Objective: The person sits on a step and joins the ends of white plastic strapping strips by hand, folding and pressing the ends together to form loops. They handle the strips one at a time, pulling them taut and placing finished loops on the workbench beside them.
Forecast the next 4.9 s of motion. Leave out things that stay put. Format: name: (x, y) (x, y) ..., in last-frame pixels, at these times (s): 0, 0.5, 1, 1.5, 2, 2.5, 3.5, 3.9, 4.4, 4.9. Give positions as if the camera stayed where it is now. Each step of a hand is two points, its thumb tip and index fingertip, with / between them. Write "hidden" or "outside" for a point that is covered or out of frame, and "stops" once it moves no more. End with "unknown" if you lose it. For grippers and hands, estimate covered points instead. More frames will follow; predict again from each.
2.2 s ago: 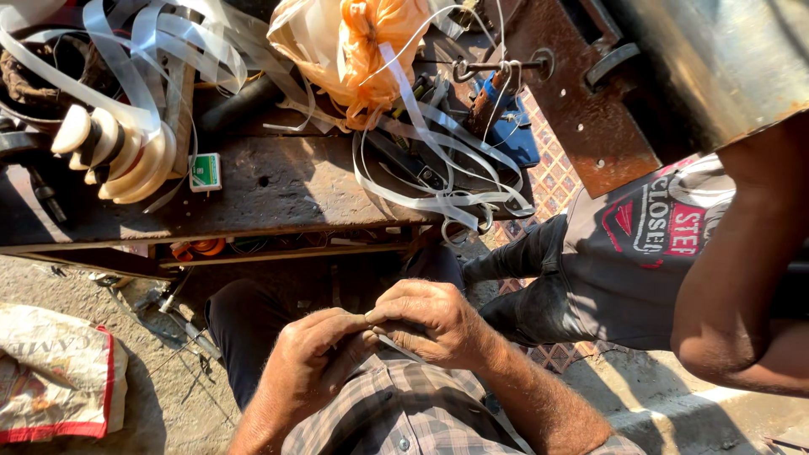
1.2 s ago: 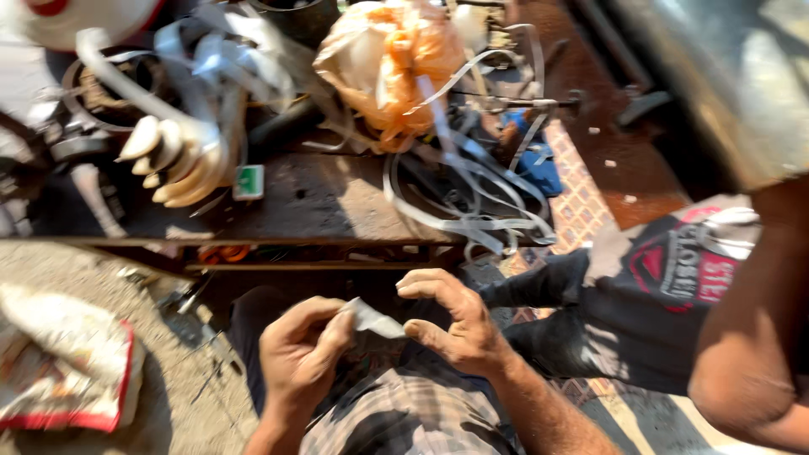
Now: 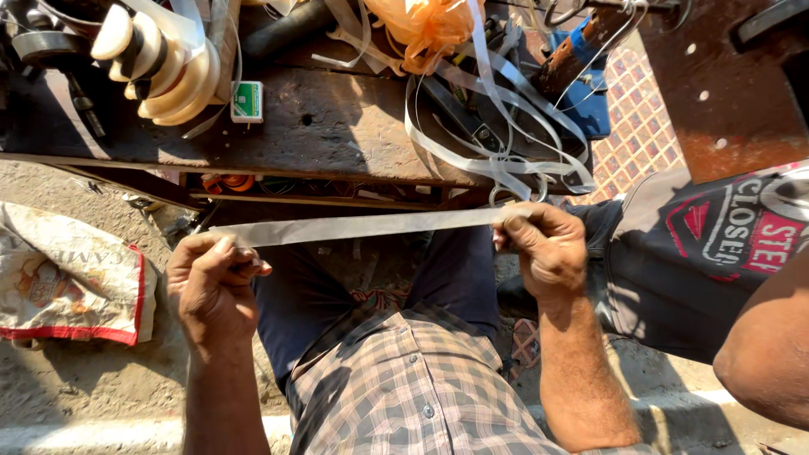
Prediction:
white plastic strapping strip: (369, 226) (408, 215) (434, 218) (394, 296) (394, 250) (396, 234) (411, 298) (410, 301) stops
left hand: (218, 246)/(222, 244) (299, 264)/(303, 262) (308, 272)/(313, 267) (275, 252)/(303, 251) (416, 291)/(404, 257) (415, 280)/(407, 262) (389, 292)/(398, 268) (391, 290)/(396, 274) (400, 293)/(401, 276) (400, 288)/(401, 275)
right hand: (513, 219)/(506, 219) (528, 189)/(524, 190) (541, 177)/(545, 185) (513, 295)/(488, 271) (426, 273)/(431, 270) (419, 279)/(428, 280) (416, 275)/(408, 264) (412, 283)/(407, 267) (415, 285)/(411, 272) (410, 284)/(410, 276)

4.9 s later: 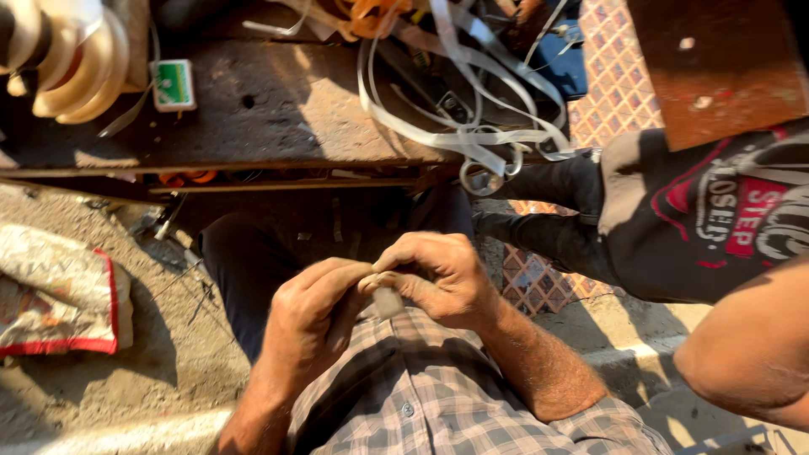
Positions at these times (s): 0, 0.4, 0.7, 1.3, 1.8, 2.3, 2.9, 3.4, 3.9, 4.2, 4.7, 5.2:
white plastic strapping strip: (387, 301) (372, 292) (362, 275) (370, 322) (365, 280) (326, 247) (350, 224) (421, 39) (437, 58) stops
white plastic strapping strip: (154, 66) (154, 66) (154, 66) (154, 66) (154, 66) (154, 66) (154, 66) (154, 66) (137, 22) (128, 26) (314, 168) (321, 244)
left hand: (372, 283)/(371, 268) (373, 280)/(365, 285) (349, 271)/(349, 273) (374, 290)/(376, 286) (374, 279)/(363, 287) (278, 249)/(277, 232) (247, 248)/(251, 232) (174, 140)/(133, 120) (136, 107)/(80, 108) (147, 138)/(138, 137) (361, 296)/(358, 292) (378, 318)/(377, 310)
right hand: (383, 278)/(382, 269) (379, 289)/(382, 276) (406, 239)/(400, 232) (385, 286)/(380, 277) (380, 272)/(379, 268) (385, 265)/(386, 248) (456, 217)/(441, 197) (493, 82)/(503, 63) (422, 227)/(426, 211) (382, 247)/(382, 233) (346, 187)/(335, 182) (327, 225)/(328, 211)

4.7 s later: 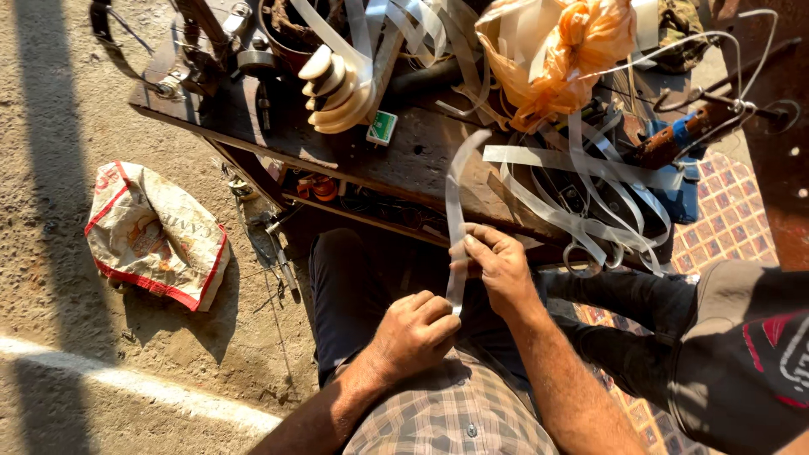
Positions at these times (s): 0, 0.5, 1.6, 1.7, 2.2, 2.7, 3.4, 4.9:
white plastic strapping strip: (454, 215) (435, 274) (441, 286) (432, 273) (458, 330) (454, 364) (441, 394) (445, 396)
left hand: (449, 330)/(451, 324) (453, 357)/(456, 348) (418, 267)/(429, 271) (421, 262)/(424, 249) (454, 297)/(440, 223) (454, 320)/(441, 260) (454, 305)/(464, 289) (461, 315)/(459, 305)
right hand: (466, 237)/(454, 232) (437, 263)/(436, 253) (465, 306)/(454, 295) (461, 330)/(441, 322) (506, 279)/(505, 246) (488, 282)/(489, 253) (475, 302)/(467, 283) (467, 314)/(472, 305)

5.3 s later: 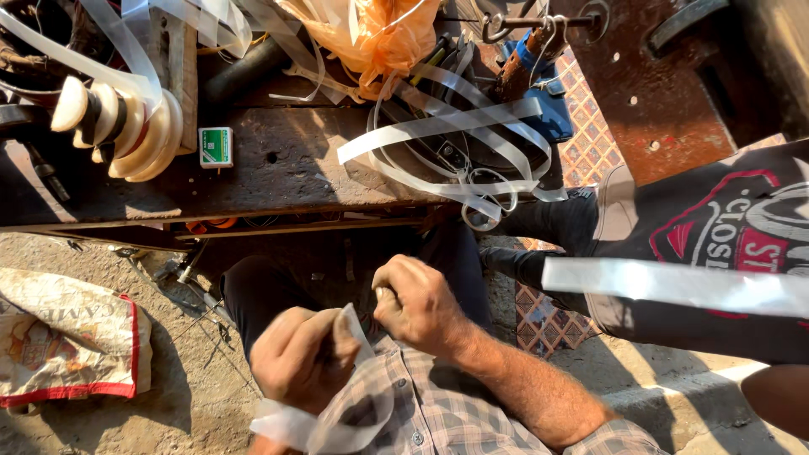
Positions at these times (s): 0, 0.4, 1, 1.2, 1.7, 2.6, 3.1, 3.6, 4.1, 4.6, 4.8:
white plastic strapping strip: (367, 423) (372, 342) (375, 279) (337, 290) (350, 290) (383, 313) (398, 359) (431, 428) outside (410, 448) (410, 448)
left hand: (348, 315)/(334, 313) (364, 338)/(364, 342) (358, 330)/(352, 327) (367, 320)/(360, 320) (371, 316)/(364, 307) (333, 274)/(327, 271) (378, 303)/(360, 283) (378, 316)/(370, 301) (375, 327)/(373, 313) (380, 323)/(373, 300) (381, 323)/(372, 301)
right hand: (377, 297)/(378, 289) (381, 345)/(372, 331) (375, 341)/(377, 325) (375, 330)/(383, 313) (419, 268)/(385, 282) (406, 341)/(400, 329) (389, 284)/(382, 274) (391, 298)/(383, 284) (390, 312)/(381, 296) (391, 313)/(387, 295) (393, 315)/(389, 295)

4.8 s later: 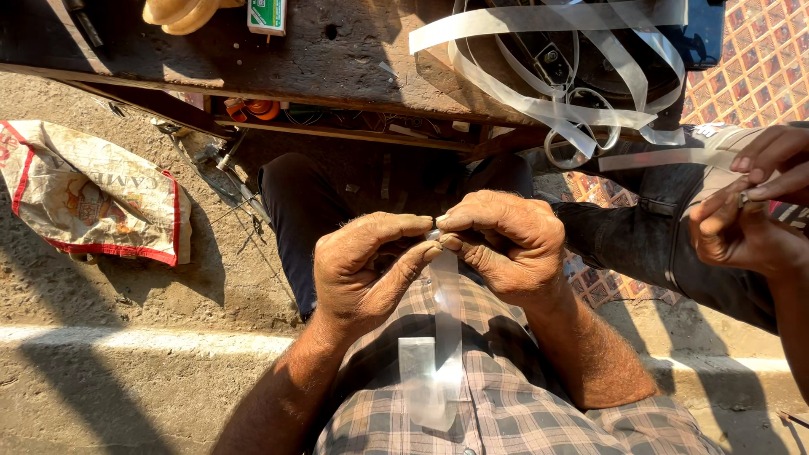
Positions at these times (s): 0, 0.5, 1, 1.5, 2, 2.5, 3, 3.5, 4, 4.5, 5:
white plastic strapping strip: (445, 385) (444, 389) (420, 310) (421, 325) (433, 302) (430, 281) (421, 243) (455, 130) (514, 204) (490, 235) (453, 256)
left hand: (433, 251)/(426, 224) (429, 253)/(428, 237) (411, 250)/(415, 239) (402, 239)/(395, 232) (413, 249)/(409, 244) (428, 258)/(429, 251) (426, 233)/(411, 232) (447, 276)/(448, 267) (425, 334)/(432, 319) (359, 283)/(357, 268) (393, 242)/(397, 222)
right hand: (447, 244)/(447, 221) (439, 250)/(441, 232) (428, 255)/(439, 241) (437, 220)/(445, 215) (426, 267)/(421, 261) (427, 268)/(426, 239) (452, 203)/(451, 199) (496, 206)/(441, 179) (560, 108)/(501, 132) (599, 118)/(575, 115) (470, 233)/(479, 182)

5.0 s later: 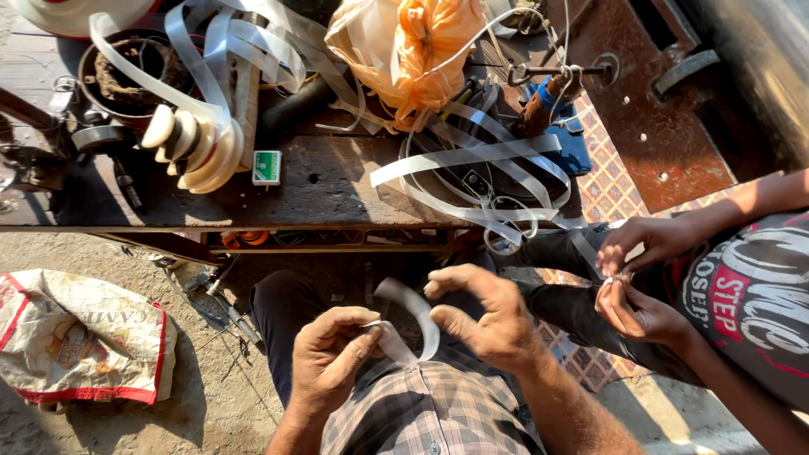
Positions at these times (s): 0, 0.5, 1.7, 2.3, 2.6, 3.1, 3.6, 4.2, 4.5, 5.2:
white plastic strapping strip: (423, 341) (393, 325) (366, 301) (499, 125) (474, 139) stops
white plastic strapping strip: (360, 99) (360, 99) (360, 99) (360, 99) (360, 99) (351, 90) (370, 227) (388, 281) (391, 277) (395, 289)
left hand: (372, 337)/(374, 319) (378, 330)/(372, 322) (310, 310)/(312, 298) (315, 186)/(304, 169) (324, 142)/(304, 104) (329, 126)/(330, 126) (372, 338)/(372, 327) (358, 273)/(342, 251) (361, 266)/(328, 228) (348, 276)/(329, 232)
right hand: (431, 318)/(432, 277) (393, 347)/(384, 312) (423, 321)/(415, 295) (522, 159)/(530, 154) (503, 158)/(513, 131) (461, 256)/(470, 235) (367, 250)/(358, 250) (382, 287)/(371, 284) (399, 291)/(397, 265) (394, 322)/(399, 278)

